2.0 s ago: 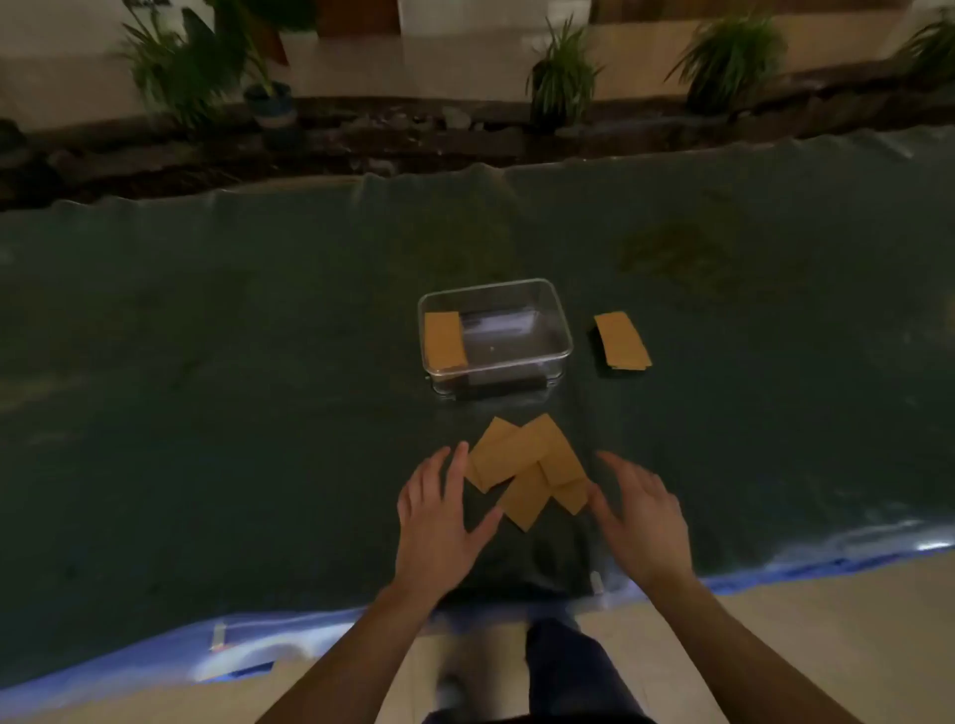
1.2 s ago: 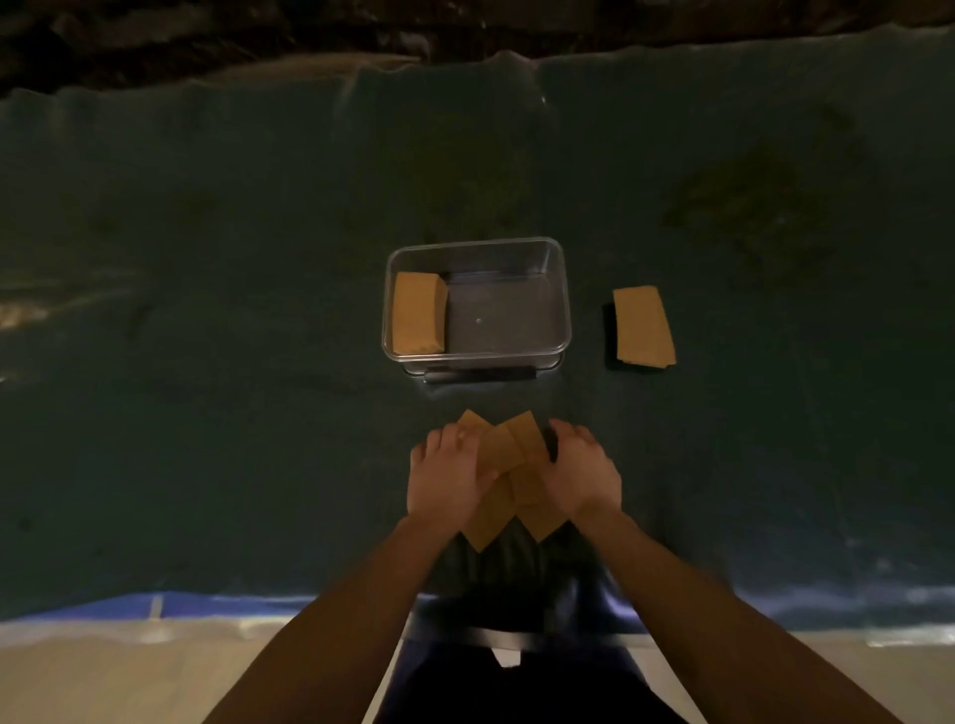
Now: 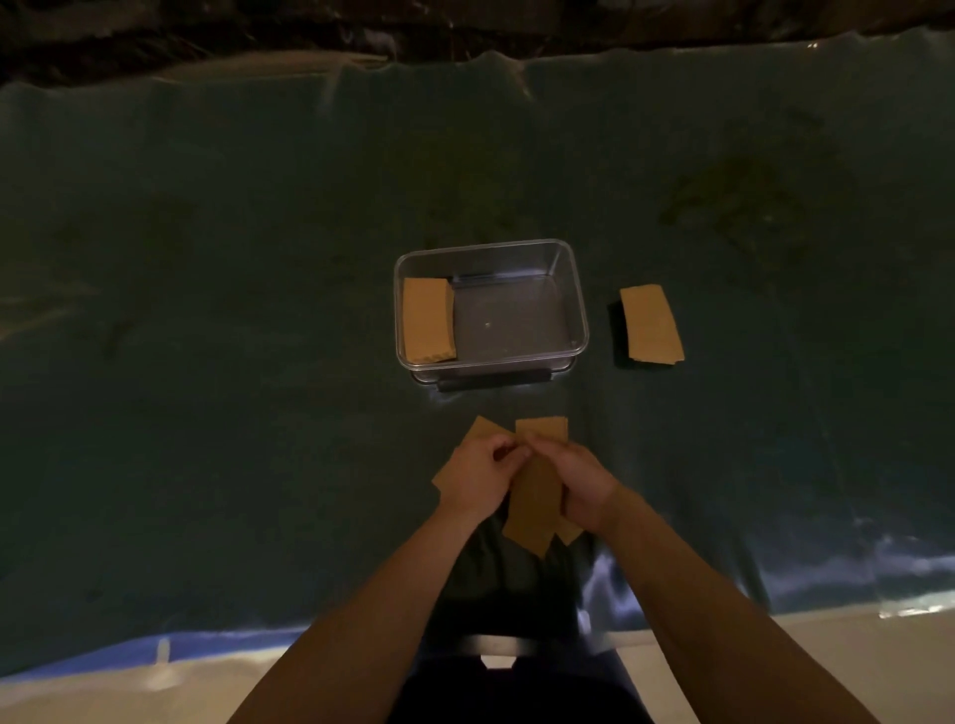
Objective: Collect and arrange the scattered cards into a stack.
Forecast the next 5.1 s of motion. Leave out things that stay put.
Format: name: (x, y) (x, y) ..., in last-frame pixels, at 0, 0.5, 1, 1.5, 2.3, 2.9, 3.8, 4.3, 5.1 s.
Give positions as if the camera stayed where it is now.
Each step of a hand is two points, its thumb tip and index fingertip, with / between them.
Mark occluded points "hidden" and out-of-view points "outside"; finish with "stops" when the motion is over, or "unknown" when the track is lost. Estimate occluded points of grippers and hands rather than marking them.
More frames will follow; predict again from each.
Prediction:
bunch of brown cardboard cards: (534, 485) (546, 493) (555, 484) (556, 488) (552, 487) (551, 463) (557, 471) (550, 450) (504, 400)
left hand: (527, 444)/(527, 453) (496, 482)/(475, 442) (567, 469)/(557, 443) (562, 515)/(509, 486) (532, 504)/(504, 478) (530, 467)/(536, 445) (569, 528)/(580, 380) (564, 509)/(576, 366) (517, 375)/(518, 352)
right hand: (524, 437)/(510, 444) (563, 439)/(558, 437) (543, 424)/(539, 410) (584, 469)/(575, 442) (559, 491)/(559, 470) (541, 440)/(544, 425) (516, 418)/(513, 392) (512, 422)/(497, 395) (478, 430)/(492, 389)

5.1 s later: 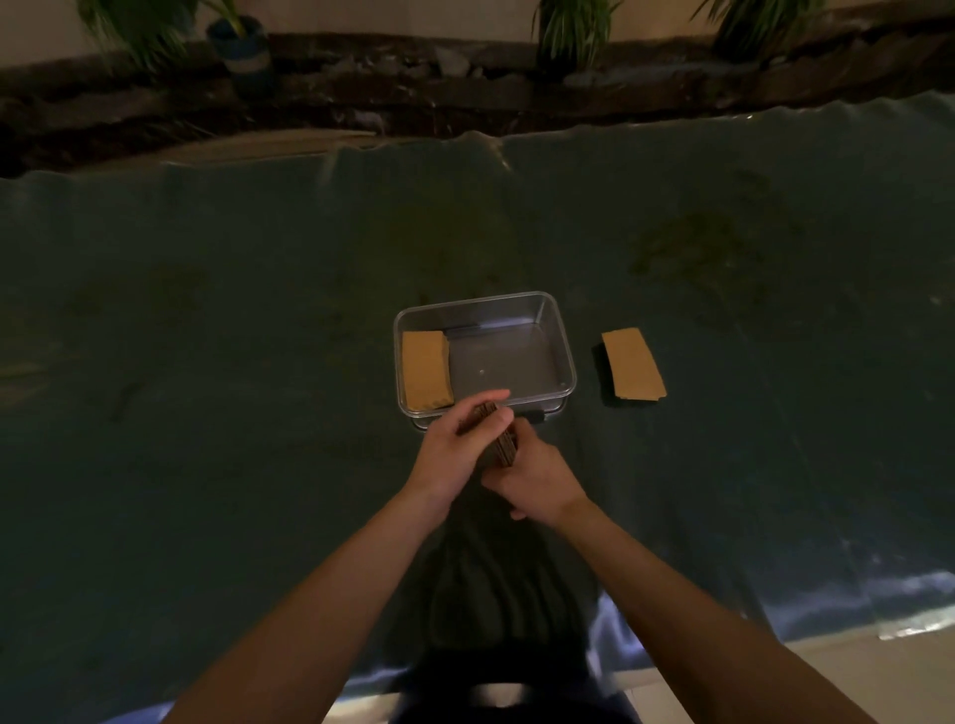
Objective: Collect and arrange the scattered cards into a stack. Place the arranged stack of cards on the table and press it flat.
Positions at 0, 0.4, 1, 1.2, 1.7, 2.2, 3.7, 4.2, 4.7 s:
bunch of brown cardboard cards: (503, 440) (499, 458) (536, 425) (596, 417) (656, 367) (623, 353) (529, 464) (438, 532) (461, 532)
left hand: (514, 416)/(514, 395) (507, 428)/(506, 405) (551, 387)/(539, 378) (618, 364)/(583, 355) (650, 361)/(636, 363) (611, 346)/(605, 353) (523, 459)/(490, 442) (431, 527)/(430, 524) (431, 523)/(424, 501)
right hand: (480, 470)/(491, 431) (469, 484)/(474, 452) (530, 444)/(542, 415) (606, 412)/(609, 400) (679, 359)/(669, 358) (644, 344)/(655, 346) (526, 477)/(534, 445) (457, 558)/(457, 523) (477, 556)/(481, 522)

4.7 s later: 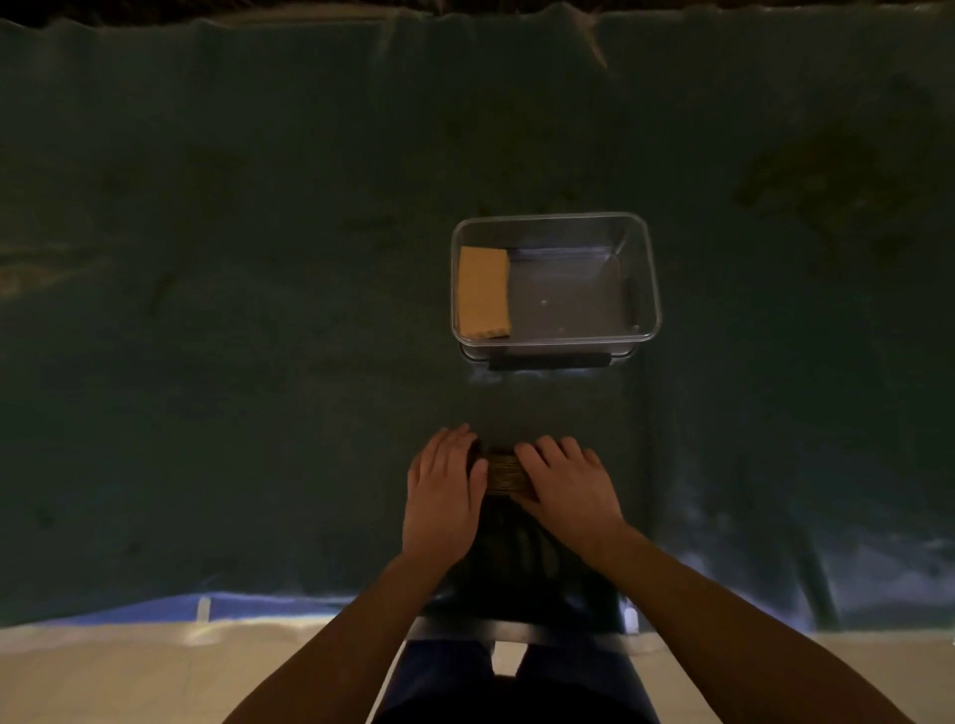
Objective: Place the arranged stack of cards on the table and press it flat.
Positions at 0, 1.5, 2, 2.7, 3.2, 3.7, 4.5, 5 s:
bunch of brown cardboard cards: (506, 473) (466, 462) (476, 471) (492, 471) (457, 447) (454, 440) (449, 449) (472, 462)
left hand: (477, 461)/(468, 436) (486, 501)/(470, 447) (493, 504)/(447, 406) (502, 522)/(478, 440) (472, 494)/(450, 419) (463, 489)/(432, 412) (444, 475)/(440, 425) (455, 485)/(449, 440)
right hand: (520, 499)/(528, 465) (464, 498)/(481, 445) (473, 491)/(484, 460) (468, 488)/(484, 455) (437, 449)/(449, 428) (428, 458)/(452, 428) (469, 463)/(467, 427) (476, 487)/(488, 439)

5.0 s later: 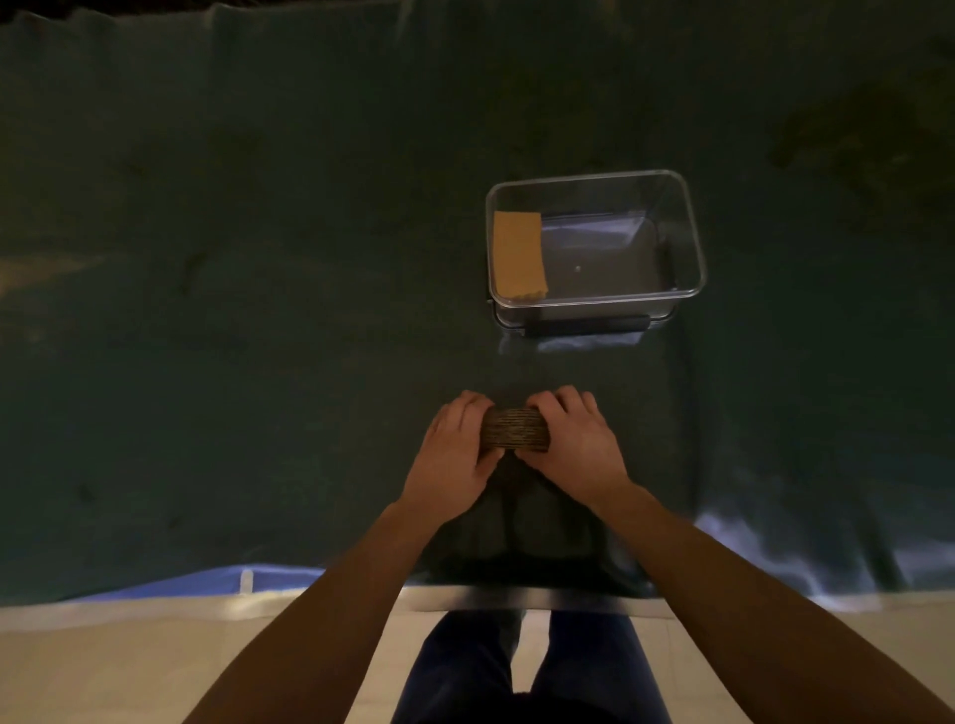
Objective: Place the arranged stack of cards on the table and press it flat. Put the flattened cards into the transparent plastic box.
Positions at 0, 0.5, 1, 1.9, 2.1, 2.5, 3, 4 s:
bunch of brown cardboard cards: (513, 428) (514, 426) (515, 420) (524, 426) (523, 425) (517, 423) (520, 422) (574, 313)
left hand: (497, 451)/(489, 407) (524, 485)/(523, 408) (536, 489)/(539, 406) (501, 482)/(504, 403) (490, 480)/(493, 401) (433, 399)/(409, 382) (456, 410)/(467, 393) (541, 355)/(519, 302)
right hand: (519, 454)/(529, 406) (520, 444)/(538, 406) (535, 442)/(541, 413) (531, 452)/(547, 414) (529, 453)/(545, 413) (530, 454)/(546, 415) (529, 451)/(551, 413) (583, 346)/(592, 295)

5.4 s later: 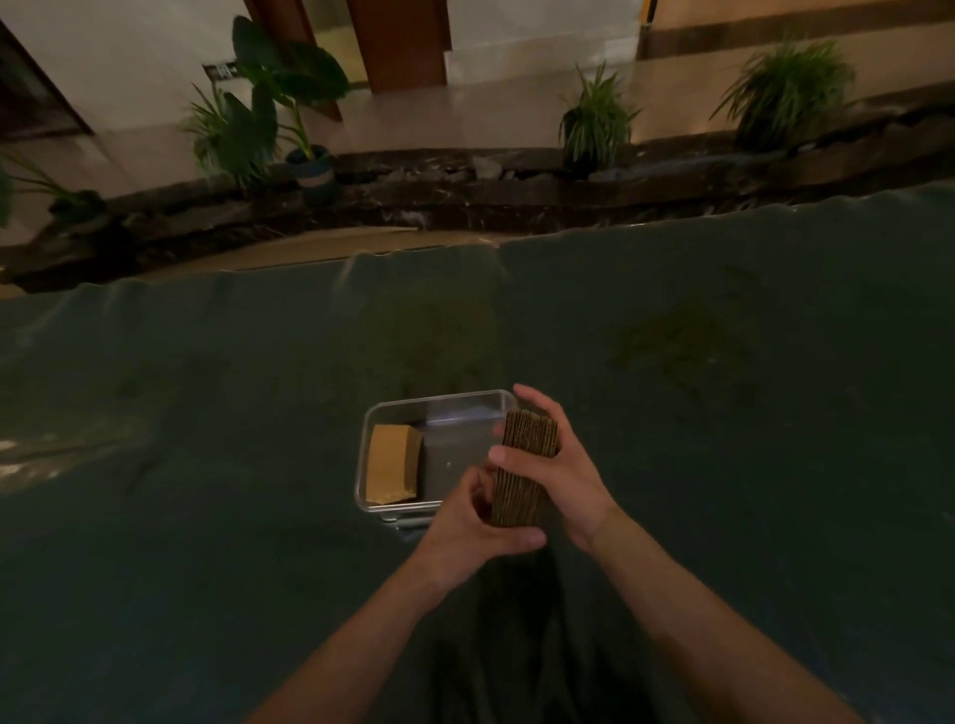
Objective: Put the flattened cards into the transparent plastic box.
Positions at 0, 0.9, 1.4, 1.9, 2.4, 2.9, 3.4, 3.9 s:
bunch of brown cardboard cards: (522, 469) (483, 417) (471, 400) (476, 412) (480, 449) (497, 450) stops
left hand: (545, 543)/(514, 478) (477, 414)/(496, 406) (470, 398)/(474, 402) (475, 404)/(476, 407) (479, 440)/(468, 442) (493, 441)/(491, 450) (489, 445)/(490, 454) (484, 436)/(487, 451)
right hand: (492, 459)/(509, 399) (474, 380)/(467, 361) (467, 386)/(483, 384) (473, 397)/(481, 394) (532, 408)/(518, 432) (525, 410)/(505, 436) (510, 406)/(505, 437) (520, 402)/(526, 415)

